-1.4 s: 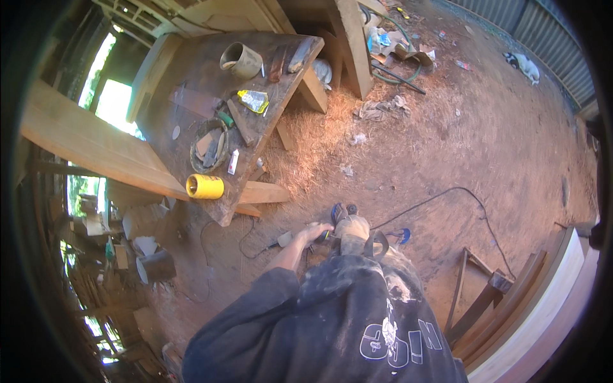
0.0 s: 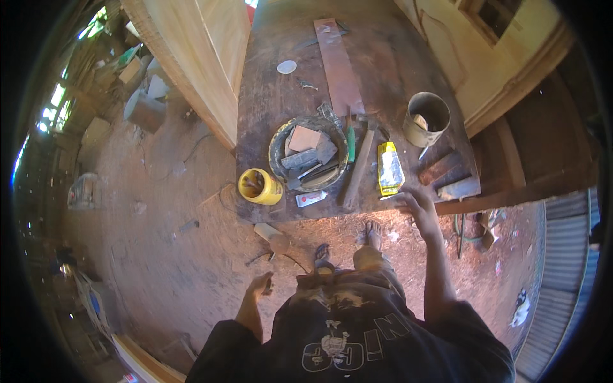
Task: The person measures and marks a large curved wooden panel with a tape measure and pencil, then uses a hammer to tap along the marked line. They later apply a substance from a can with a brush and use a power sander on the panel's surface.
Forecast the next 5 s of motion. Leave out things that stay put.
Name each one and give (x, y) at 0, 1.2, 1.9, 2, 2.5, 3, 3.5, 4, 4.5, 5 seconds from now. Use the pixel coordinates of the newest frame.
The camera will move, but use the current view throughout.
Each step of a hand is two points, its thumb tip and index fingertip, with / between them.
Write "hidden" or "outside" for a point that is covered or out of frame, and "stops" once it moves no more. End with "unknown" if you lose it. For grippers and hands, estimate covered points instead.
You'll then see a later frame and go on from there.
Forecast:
yellow and black tape measure: hidden (364, 356) outside outside outside outside outside outside outside outside
left hand: (272, 273)/(272, 281) (371, 363)/(350, 358) outside outside outside outside outside outside outside outside
right hand: (406, 196)/(402, 191) (369, 351)/(357, 351) (307, 373)/(304, 369) (317, 358)/(310, 354) (316, 333)/(319, 326) (301, 348)/(299, 344) outside outside outside outside

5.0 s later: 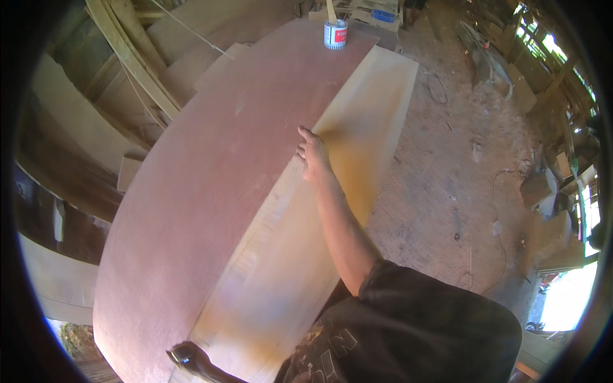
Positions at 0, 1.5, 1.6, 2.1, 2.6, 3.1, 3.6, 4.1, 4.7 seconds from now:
yellow and black tape measure: (184, 356) (193, 343) (196, 342) (195, 351) (179, 356) (292, 252) hidden hidden (377, 130)
green pen: hidden hidden hidden hidden hidden (409, 167) (409, 167) (409, 167) (446, 115)
reddish-brown plywood sheet: (216, 177) (209, 172) (210, 172) (228, 169) stops
left hand: (166, 347)/(166, 338) (174, 340)/(181, 336) (174, 339)/(180, 336) (186, 349)/(173, 344) (165, 345)/(164, 347) (293, 246)/(278, 239) (334, 114)/(316, 110) (344, 122)/(331, 117) (378, 130)/(371, 123)
right hand: (300, 125)/(305, 135) (300, 126)/(300, 128) (303, 141)/(302, 138) (304, 305)/(270, 287) (370, 205)/(372, 176) (429, 207)/(428, 207) (411, 189)/(411, 186) (400, 183)/(399, 181) (434, 143)/(433, 141)

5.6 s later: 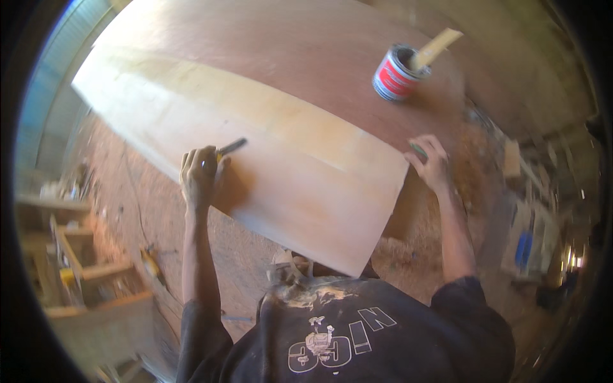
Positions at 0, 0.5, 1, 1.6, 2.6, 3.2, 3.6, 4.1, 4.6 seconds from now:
yellow and black tape measure: (213, 165) (320, 253) (284, 324) (324, 266) (328, 252) stops
green pen: (419, 150) (402, 160) (393, 288) (444, 155) (386, 122) (385, 125) (387, 126) (383, 123) (382, 121)
reddish-brown plywood sheet: (306, 48) (383, 66) stops
left hand: (228, 161)/(216, 151) (332, 244)/(321, 238) (269, 333)/(270, 312) (348, 247)/(324, 238) (317, 226)/(310, 247) (318, 223)/(311, 239) stops
right hand: (408, 157)/(413, 142) (378, 152)/(364, 140) (356, 219)/(336, 206) (380, 179)/(376, 175) (355, 126)/(360, 120) (360, 124)/(358, 116) stops

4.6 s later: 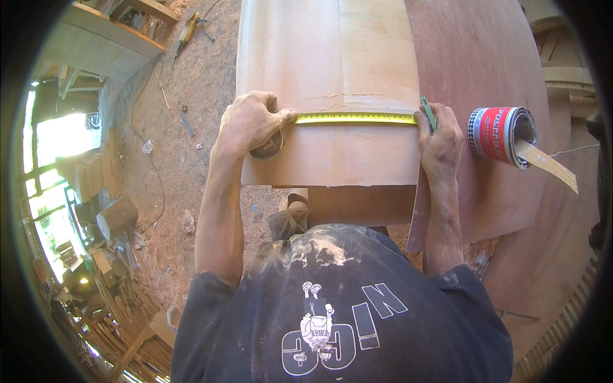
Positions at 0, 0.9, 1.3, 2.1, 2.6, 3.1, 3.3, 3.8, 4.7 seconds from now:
yellow and black tape measure: (268, 144) (271, 143) (270, 143) (270, 144) (270, 144) (271, 142) (274, 141) (200, 171) (189, 77)
green pen: (429, 113) (462, 108) (421, 109) (433, 104) (432, 106) (432, 106) (432, 104) (457, 145) (358, 152)
left hand: (292, 116)/(272, 124) (290, 116)/(271, 120) (292, 116)/(272, 121) (292, 117)/(272, 122) (290, 116)/(271, 122) (294, 114)/(273, 119) (293, 114)/(275, 119) (217, 148)/(219, 155) (189, 59)/(193, 66)
right hand: (420, 113)/(425, 108) (443, 110)/(449, 94) (413, 105)/(406, 89) (407, 110)/(405, 105) (406, 111)/(404, 107) (406, 110)/(405, 107) (407, 109)/(405, 105) (436, 116)/(440, 104) (365, 145)/(385, 141)

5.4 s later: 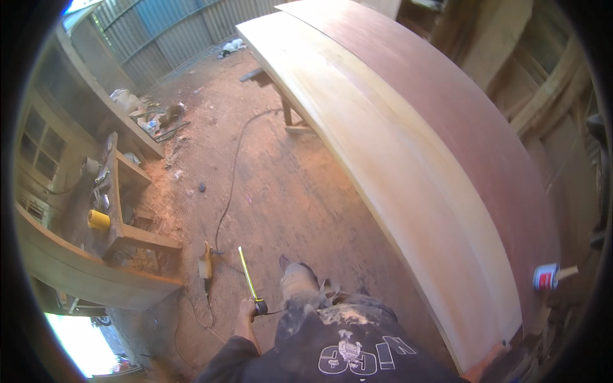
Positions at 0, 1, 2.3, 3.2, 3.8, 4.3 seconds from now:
yellow and black tape measure: (261, 306) (190, 216) (198, 71) (265, 3) (273, 11) (275, 12)
green pen: hidden (318, 69) (255, 10) (226, 32) stops
left hand: (252, 296)/(255, 300) (190, 207)/(195, 212) (204, 65)/(203, 70) (265, 6)/(267, 5) (276, 16)/(280, 17) (274, 18)/(280, 19)
right hand: (506, 336)/(507, 337) (316, 68)/(316, 60) (256, 10)/(258, 9) (234, 30)/(235, 29) (236, 33)/(234, 32) (238, 33)/(235, 33)

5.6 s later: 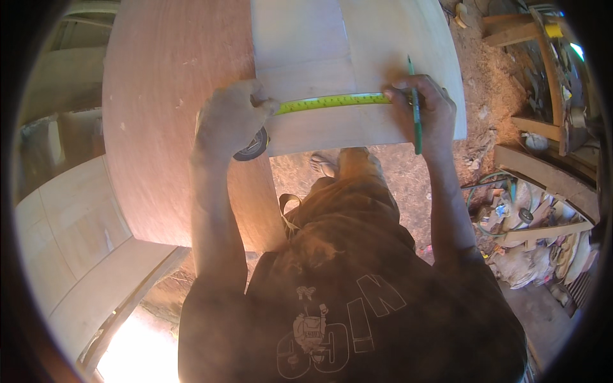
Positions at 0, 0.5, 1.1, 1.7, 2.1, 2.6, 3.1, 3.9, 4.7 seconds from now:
yellow and black tape measure: (251, 142) (248, 139) (249, 133) (256, 130) (264, 121) (263, 120) (261, 122) (260, 119) (189, 135)
green pen: (416, 107) (416, 105) (415, 103) (385, 106) (365, 74) (359, 75) (358, 74) (374, 85) (505, 106)
left hand: (270, 105)/(259, 103) (271, 104)/(261, 97) (273, 104)/(262, 99) (271, 100)/(265, 90) (276, 99)/(265, 91) (277, 98)/(264, 92) (277, 100)/(264, 90) (276, 98)/(267, 91) (168, 109)/(178, 111)
right hand: (389, 93)/(401, 88) (390, 92)/(402, 86) (390, 92)/(400, 84) (351, 91)/(340, 83) (325, 84)/(325, 79) (322, 89)/(322, 83) (322, 87)/(323, 83) (331, 84)/(330, 77) (498, 103)/(485, 97)

